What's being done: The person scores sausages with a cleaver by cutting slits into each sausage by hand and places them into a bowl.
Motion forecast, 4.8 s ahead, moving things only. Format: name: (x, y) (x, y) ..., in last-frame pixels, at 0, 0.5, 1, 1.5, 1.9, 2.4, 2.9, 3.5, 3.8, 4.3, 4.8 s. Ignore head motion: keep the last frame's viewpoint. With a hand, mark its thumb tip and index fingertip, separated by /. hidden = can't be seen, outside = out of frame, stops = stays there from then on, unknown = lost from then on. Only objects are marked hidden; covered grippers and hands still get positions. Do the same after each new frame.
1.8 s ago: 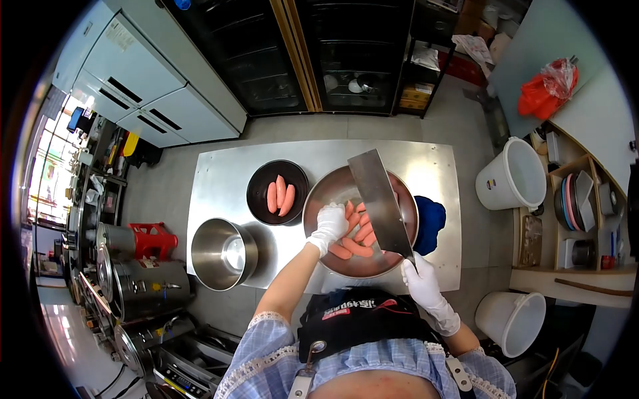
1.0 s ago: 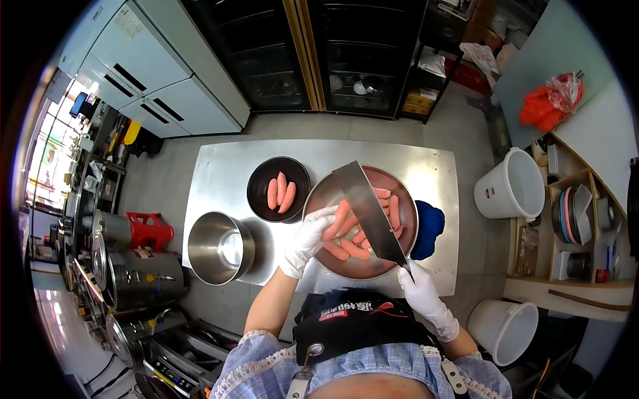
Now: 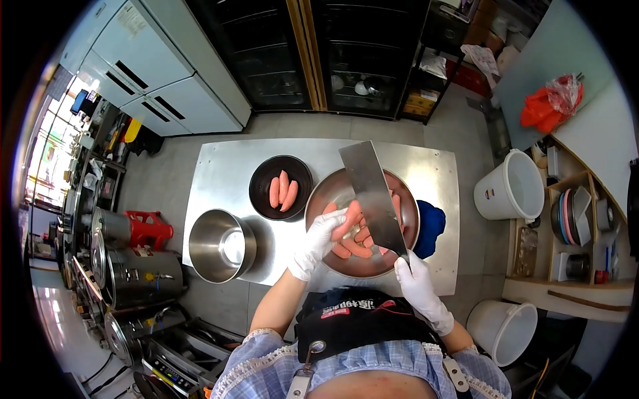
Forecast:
steel cleaver: (373, 198) (360, 211) (357, 204) (361, 209) (360, 208) (362, 212) (354, 218) (353, 212) (353, 213) (373, 200) (357, 213)
pink sausage: (347, 220) (339, 222) (346, 234) (343, 229) (342, 228) (336, 214) (332, 217) (338, 226) (337, 224) (334, 205) (319, 213)
left hand: (344, 215)/(355, 215) (337, 208)/(346, 207) (345, 227)/(355, 222) (341, 215)/(349, 217) (341, 215)/(349, 216) (332, 204)/(346, 197) (330, 202)/(345, 195) (334, 211)/(349, 203) (335, 210)/(346, 199) (324, 201)/(338, 190) (309, 204)/(309, 192)
right hand: (397, 261)/(396, 259) (392, 269)/(389, 262) (389, 263)/(387, 259) (391, 268)/(389, 263) (391, 267)/(389, 263) (393, 272)/(390, 264) (385, 273)/(385, 267) (384, 270)/(383, 263) (384, 270)/(383, 267) (396, 267)/(391, 263) (391, 270)/(390, 266)

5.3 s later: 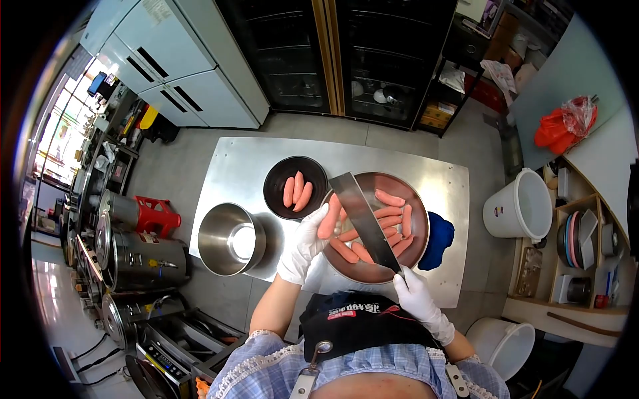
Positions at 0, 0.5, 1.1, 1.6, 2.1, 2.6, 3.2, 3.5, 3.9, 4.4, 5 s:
steel cleaver: (364, 221) (363, 217) (368, 219) (363, 220) (368, 218) (360, 221) (363, 214) (370, 211) (394, 209) (395, 212) (376, 218)
pink sausage: (329, 216) (335, 226) (336, 215) (336, 223) (338, 214) (339, 225) (349, 234) (341, 211) (299, 179) (300, 190) (300, 190)
pink sausage: (343, 213) (343, 213) (343, 213) (343, 213) (343, 213) (343, 213) (343, 213) (343, 213) (343, 213) (359, 212) (354, 219)
left hand: (327, 208)/(329, 196) (329, 212)/(339, 214) (329, 200)/(336, 200) (334, 200)/(354, 201) (333, 201)/(349, 199) (341, 207)/(351, 204) (347, 214)/(360, 214) (335, 205)/(342, 204) (320, 185)/(319, 181) (356, 218)/(354, 215) (347, 212)/(357, 212)
right hand: (395, 276)/(396, 275) (391, 276)/(393, 277) (395, 279)/(394, 275) (391, 278)/(392, 276) (393, 279)/(393, 273) (389, 280)/(388, 275) (391, 276)/(391, 277) (394, 273)/(392, 276) (411, 268)/(405, 269) (410, 272)/(406, 269) (403, 275)/(400, 268)

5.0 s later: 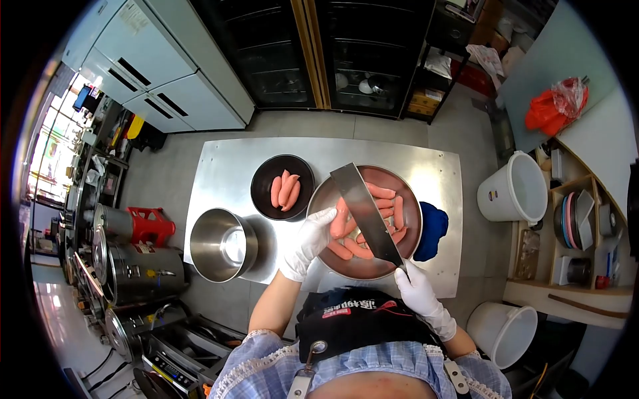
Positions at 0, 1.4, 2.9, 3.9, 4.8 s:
steel cleaver: (365, 213) (357, 207) (369, 204) (348, 222) (346, 219)
pink sausage: (339, 218) (346, 235) (326, 215) (316, 221) (319, 219)
left hand: (335, 210)/(346, 209) (343, 223)/(350, 235) (323, 208)/(333, 204) (303, 208)/(313, 211) (312, 200)/(324, 198)
right hand: (397, 271)/(394, 263) (390, 266)/(389, 260) (396, 270)/(392, 266) (385, 276)/(384, 269) (383, 277)/(382, 270)

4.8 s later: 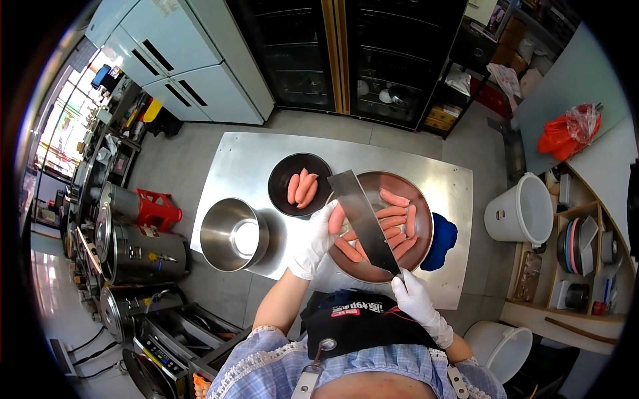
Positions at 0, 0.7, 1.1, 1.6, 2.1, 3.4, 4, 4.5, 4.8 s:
steel cleaver: (363, 220) (370, 215) (363, 221) (378, 208) (401, 206) (380, 216) (384, 208) (375, 217) (373, 209)
pink sausage: (336, 218) (344, 215) (343, 221) (340, 206) (315, 192) stops
pink sausage: (349, 235) (349, 235) (349, 235) (349, 235) (372, 223) (357, 226) (354, 217) (351, 220) (357, 231)
left hand: (332, 199)/(343, 198) (345, 203)/(344, 188) (342, 203)/(355, 205) (329, 198)/(330, 188) (364, 229)/(362, 220) (351, 222)/(359, 221) (347, 210)/(360, 209) (347, 205)/(361, 204) (355, 214)/(371, 224)
right hand: (393, 280)/(393, 274) (396, 277)/(397, 275) (394, 281)/(393, 274) (400, 272)/(399, 272) (414, 269)/(411, 265) (405, 275)/(403, 269) (405, 269)/(403, 267) (400, 275)/(401, 271) (399, 269)/(398, 262)

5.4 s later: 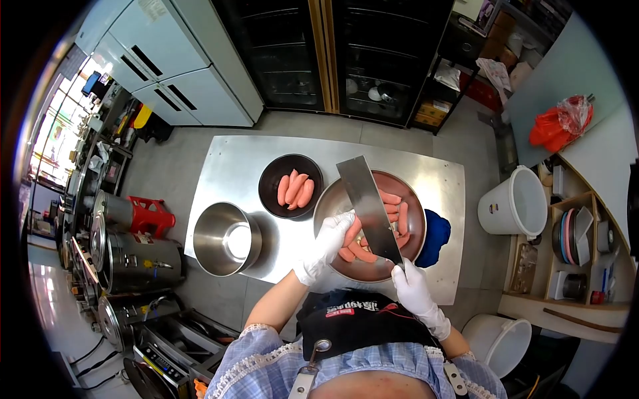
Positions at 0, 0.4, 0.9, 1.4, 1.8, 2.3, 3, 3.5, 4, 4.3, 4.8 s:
steel cleaver: (369, 208) (365, 216) (358, 219) (357, 213) (358, 214) (372, 204) (363, 215) (359, 219) (356, 214) (358, 213) (362, 217)
pink sausage: (351, 230) (341, 220) (341, 226) (348, 236) (348, 235) (343, 214) (321, 215) (323, 218) (330, 232) (332, 233) (331, 223)
left hand: (349, 214)/(351, 233) (337, 204)/(351, 201) (339, 205)/(353, 201) (344, 215)/(358, 212) (340, 215)/(355, 214) (337, 210)/(348, 201) (315, 198)/(321, 194) (313, 196)/(320, 196) (326, 211)/(334, 216) (333, 216)/(345, 222) (329, 200)/(339, 201)
right hand: (395, 269)/(393, 264) (394, 277)/(393, 272) (388, 276)/(390, 272) (387, 273)/(389, 274) (387, 273)/(391, 278) (396, 270)/(393, 265) (392, 275)/(394, 274) stops

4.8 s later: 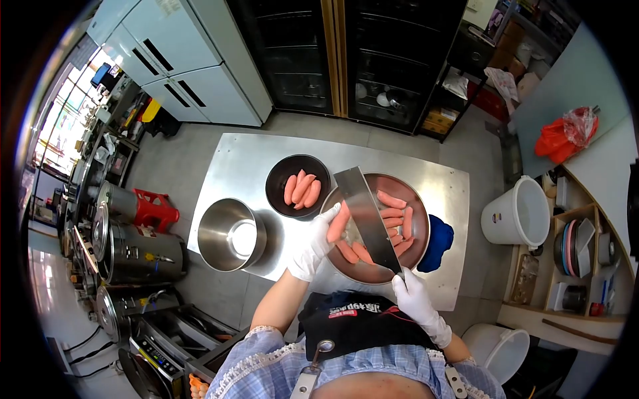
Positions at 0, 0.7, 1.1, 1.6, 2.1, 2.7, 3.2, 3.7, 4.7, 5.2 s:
steel cleaver: (368, 218) (360, 222) (371, 211) (358, 221) (362, 221) (386, 209) (395, 209) (393, 208) (379, 218) (379, 209)
pink sausage: (338, 222) (334, 225) (342, 218) (336, 222) (339, 225) (306, 186) stops
pink sausage: (347, 251) (347, 251) (347, 251) (347, 251) (347, 251) (347, 251) (364, 250) (384, 216) (365, 216) (368, 226)
left hand: (337, 200)/(347, 201) (335, 209)/(345, 204) (343, 207)/(349, 197) (334, 203)/(347, 199) (340, 207)/(354, 204) (304, 179)/(302, 174) (354, 253)/(358, 252) (354, 226)/(362, 223) (346, 217)/(356, 211) (351, 225)/(363, 223)
right hand: (394, 278)/(395, 276) (388, 281)/(393, 283) (395, 274)/(397, 275) (389, 282)/(390, 280) (387, 282)/(388, 282) (406, 271)/(404, 274) (410, 271)/(409, 275) (410, 269)/(410, 274) (402, 275)/(400, 270) (399, 271)/(398, 268)

